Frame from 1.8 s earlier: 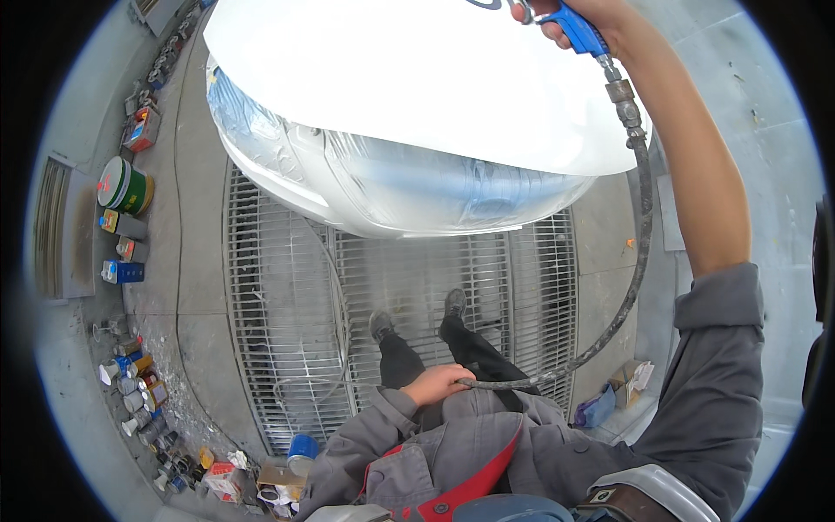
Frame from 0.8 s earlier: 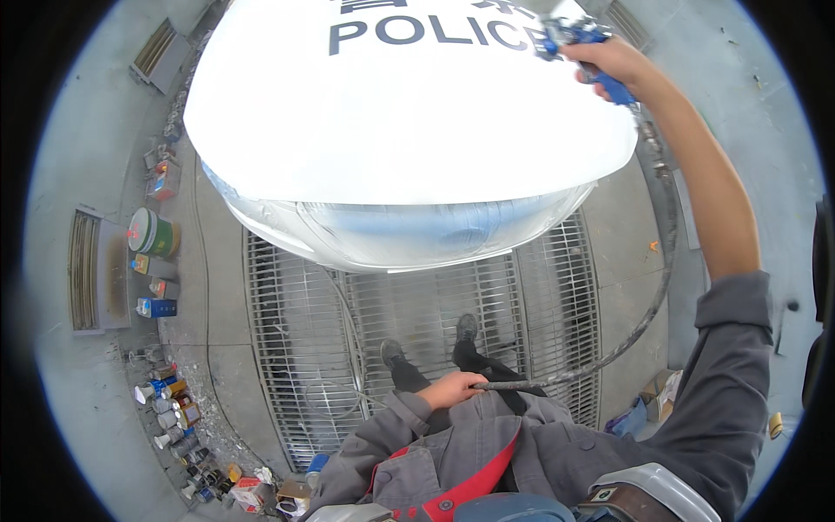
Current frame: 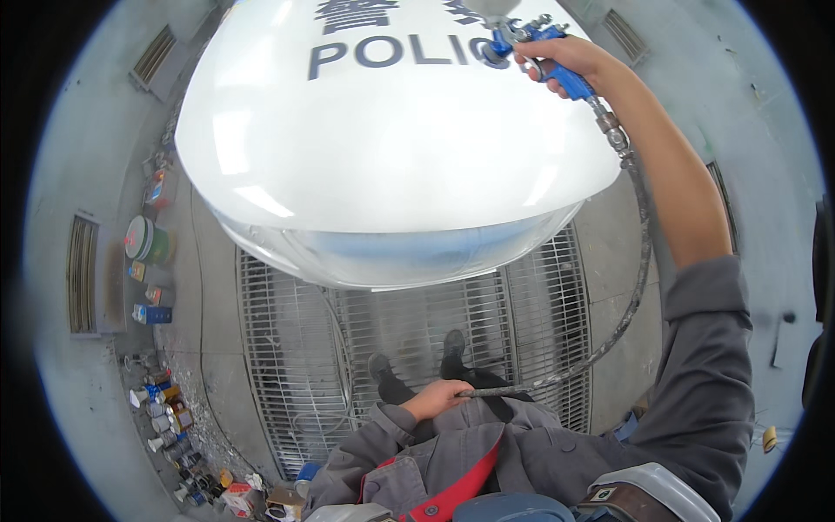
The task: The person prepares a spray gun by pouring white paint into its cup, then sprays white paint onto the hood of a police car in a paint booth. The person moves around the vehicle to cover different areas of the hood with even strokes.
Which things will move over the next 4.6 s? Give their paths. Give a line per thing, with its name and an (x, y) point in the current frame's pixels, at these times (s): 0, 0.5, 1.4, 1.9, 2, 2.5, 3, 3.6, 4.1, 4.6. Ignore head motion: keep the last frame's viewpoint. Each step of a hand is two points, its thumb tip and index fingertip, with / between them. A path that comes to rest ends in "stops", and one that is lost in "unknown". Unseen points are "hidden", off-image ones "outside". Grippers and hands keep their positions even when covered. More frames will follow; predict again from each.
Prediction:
blue spray gun with white cup: (524, 37) (662, 76) (751, 151) (726, 106) (716, 94) (660, 91) (642, 83) (651, 76) (644, 55) (659, 75)
grey air hose: (631, 311) (668, 281) (719, 315) (726, 238) (724, 228) (700, 212) (688, 199) (692, 178) (686, 158) (686, 141)
left hand: (468, 400)/(472, 392) (527, 374)/(525, 368) (597, 367)/(592, 363) (655, 310)/(650, 310) (660, 303)/(655, 303) (656, 296)/(650, 296) (655, 283)/(651, 283) (662, 263)/(657, 263) (666, 238)/(663, 238) (670, 222)/(664, 222)
right hand: (512, 50)/(522, 65) (649, 79)/(654, 92) (751, 169)/(740, 162) (727, 118)/(722, 118) (714, 104)/(711, 105) (663, 105)/(656, 100) (647, 97)/(637, 94) (655, 89)/(649, 87) (646, 63)/(646, 64) (666, 83)/(661, 83)

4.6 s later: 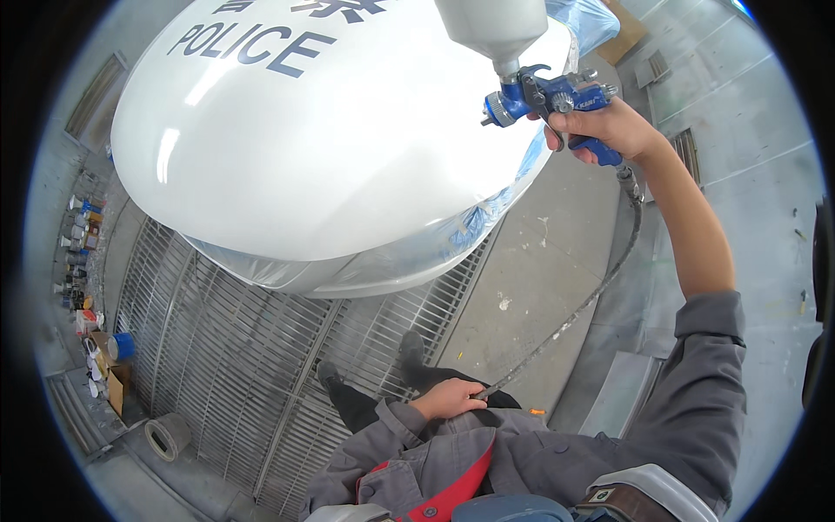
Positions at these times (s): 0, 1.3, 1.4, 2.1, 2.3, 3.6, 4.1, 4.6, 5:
blue spray gun with white cup: (538, 94) (586, 149) (617, 121) (526, 346) (550, 347) (687, 260) (653, 193) (608, 187) (603, 183)
grey air hose: (590, 300) (585, 291) (572, 272) (527, 363) (450, 396) (615, 358) (600, 279) (562, 250) (568, 246)
left hand: (484, 405)/(482, 398) (481, 385)/(473, 382) (479, 375)/(470, 375) (415, 398)/(414, 392) (409, 408)/(406, 404) (537, 429)/(531, 427) (532, 348)/(525, 347) (505, 291)/(500, 289) (519, 281)/(515, 282)
right hand: (551, 116)/(551, 124) (595, 172)/(596, 177) (610, 143)/(611, 152) (557, 359)/(540, 334) (558, 369)/(550, 352) (683, 275)/(675, 266) (649, 205)/(642, 197) (603, 193)/(598, 187) (598, 189)/(595, 185)

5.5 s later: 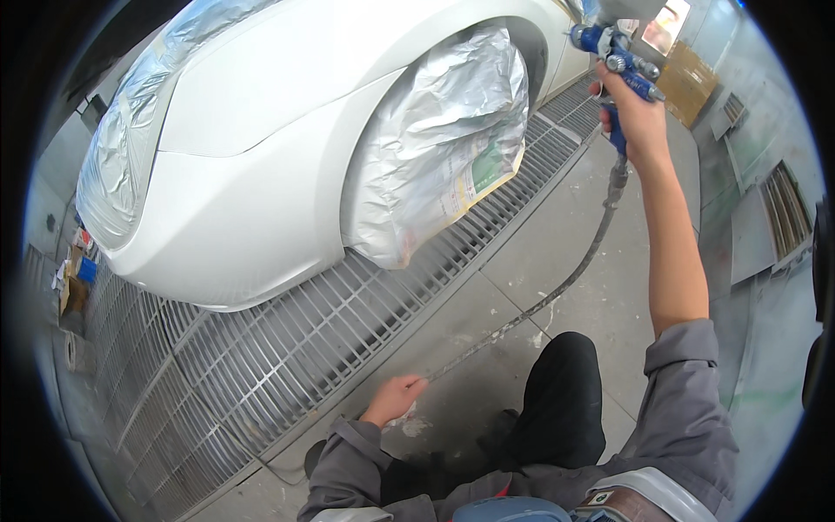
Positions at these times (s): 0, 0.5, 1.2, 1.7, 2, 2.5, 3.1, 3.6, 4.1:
blue spray gun with white cup: (616, 52) outside outside (638, 69) (662, 203) hidden hidden hidden hidden
grey air hose: (541, 304) (564, 302) (581, 285) (550, 279) (515, 425) hidden hidden hidden hidden
left hand: (424, 385)/(422, 384) (437, 387)/(439, 389) (451, 389)/(455, 390) (397, 379)/(395, 373) (328, 461)/(321, 451) outside unknown
right hand: (595, 68)/(593, 77) (565, 23)/(561, 34) outside (630, 76)/(623, 81) (658, 234)/(648, 244) unknown

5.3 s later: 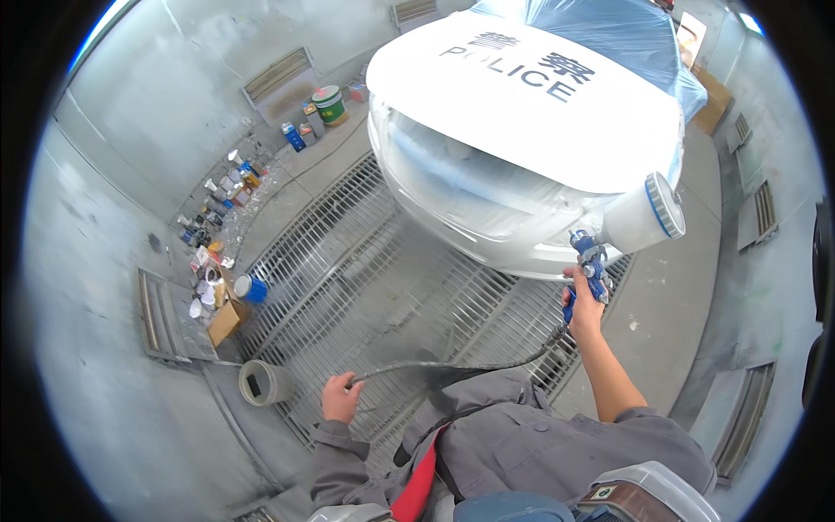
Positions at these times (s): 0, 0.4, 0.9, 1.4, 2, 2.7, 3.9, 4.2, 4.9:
blue spray gun with white cup: (592, 254) (444, 194) (380, 218) (303, 198) (284, 138) (237, 163) (258, 131) (390, 81) (481, 63)
grey air hose: (459, 367) (368, 316) (292, 297) (244, 261) (247, 212) (239, 198) (245, 203) (281, 193) (348, 162)
left hand: (362, 385)/(354, 377) (306, 355)/(301, 352) (260, 309)/(259, 308) (232, 255)/(232, 250) (231, 236)/(232, 234) (244, 203)/(246, 204) (263, 198)/(267, 198) (274, 217)/(277, 217) (290, 215)/(294, 216)
right hand: (579, 267)/(571, 272) (429, 210)/(430, 210) (364, 223)/(377, 220) (293, 204)/(305, 203) (275, 148)/(280, 149) (234, 163)/(245, 165) (257, 138)/(263, 145) (381, 89)/(389, 98) (472, 69)/(482, 78)

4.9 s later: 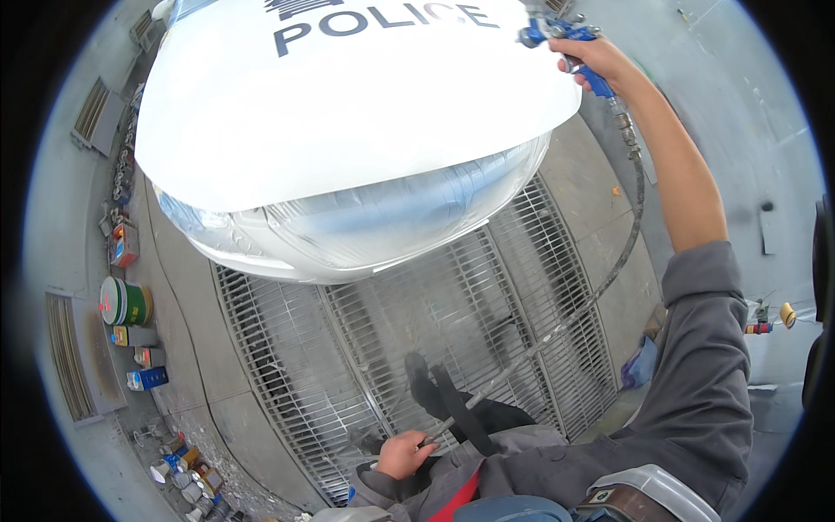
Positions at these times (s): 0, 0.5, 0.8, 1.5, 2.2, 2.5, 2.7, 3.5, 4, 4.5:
blue spray gun with white cup: (557, 31) (522, 22) (492, 23) (511, 46) (633, 90) (670, 167) (610, 303) outside outside outside
grey air hose: (581, 311) (615, 282) (613, 282) (600, 311) (622, 323) (565, 331) (509, 413) outside outside outside
left hand: (436, 446)/(428, 441) (448, 434)/(442, 426) (451, 434)/(446, 425) (438, 433)/(433, 423) (446, 428)/(435, 416) (385, 431)/(375, 426) (333, 466)/(326, 463) outside outside outside
right hand: (551, 43)/(554, 52) (518, 38)/(528, 50) (501, 39)/(498, 52) (512, 69)/(521, 78) (623, 98)/(625, 113) (658, 178)/(650, 181) (596, 314)/(589, 311) outside outside outside

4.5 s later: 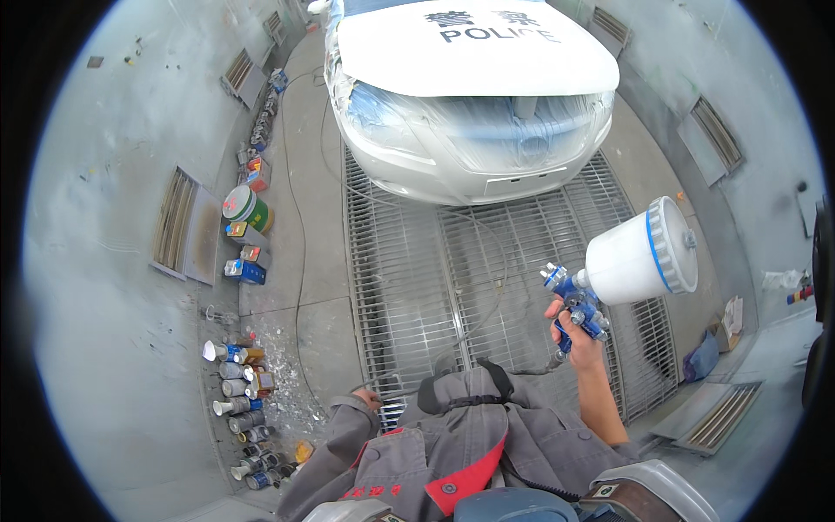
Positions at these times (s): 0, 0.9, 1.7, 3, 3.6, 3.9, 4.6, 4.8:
blue spray gun with white cup: (574, 294) (464, 201) (333, 93) (352, 12) (376, 12) (361, 14) (337, 26) (342, 45)
grey air hose: (515, 372) (348, 309) (258, 174) (287, 109) (292, 105) (286, 105) (272, 120) (267, 132)
left hand: (380, 405)/(377, 400) (270, 329)/(271, 319) (215, 198)/(219, 190) (267, 155)/(271, 157) (270, 150)/(275, 152) (262, 153)/(267, 156) (262, 160)/(266, 161) (264, 161)/(267, 162)
right hand: (560, 312)/(556, 301) (450, 216)/(454, 207) (322, 101)/(331, 102) (347, 17)/(350, 22) (370, 18)/(374, 24) (356, 18)/(360, 24) (331, 30)/(336, 35) (339, 48)/(339, 57)

